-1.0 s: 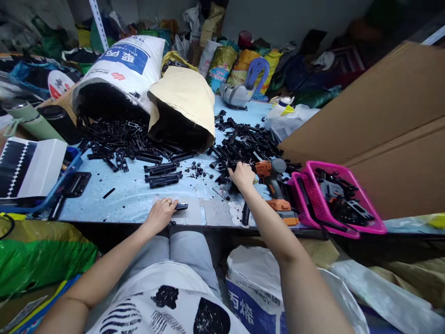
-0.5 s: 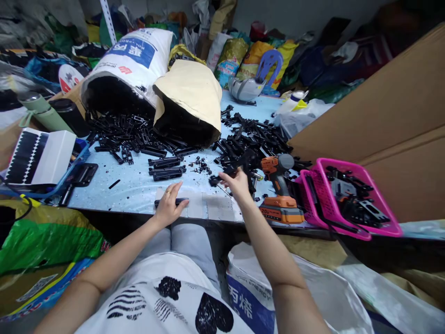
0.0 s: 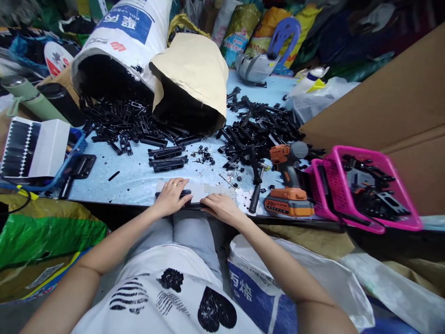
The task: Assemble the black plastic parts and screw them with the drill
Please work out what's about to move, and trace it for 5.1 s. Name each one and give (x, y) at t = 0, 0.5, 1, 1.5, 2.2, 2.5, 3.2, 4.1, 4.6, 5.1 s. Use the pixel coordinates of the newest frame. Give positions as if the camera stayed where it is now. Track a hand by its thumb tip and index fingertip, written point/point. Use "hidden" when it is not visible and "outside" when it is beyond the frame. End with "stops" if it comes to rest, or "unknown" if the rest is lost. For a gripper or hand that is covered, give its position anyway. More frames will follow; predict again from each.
black plastic channel housing: (174, 194) (174, 196) (173, 196) (183, 194) (183, 194) (183, 194) (171, 193) (184, 197) (191, 254) (173, 170)
black plastic lever arm: (203, 204) (201, 202) (200, 201) (206, 202) (208, 200) (204, 202) (207, 200) (205, 204) (200, 264) (179, 172)
small black plastic clip: hidden hidden hidden hidden (205, 152) (188, 153) (166, 190) hidden hidden hidden
left hand: (192, 197)/(190, 186) (193, 210)/(189, 191) (189, 208)/(188, 195) (201, 160)/(204, 159) (201, 148)/(204, 148) (189, 154)/(191, 153) (168, 192)/(167, 186) (190, 199)/(182, 194) (174, 253)/(192, 241) (175, 176)/(176, 167)
right hand: (202, 209)/(201, 203) (200, 206)/(203, 202) (199, 205)/(203, 201) (209, 202)/(210, 196) (209, 176)/(208, 175) (203, 193)/(201, 195) (181, 196)/(176, 187) (204, 208)/(218, 205) (202, 231)/(180, 218) (191, 142)/(190, 141)

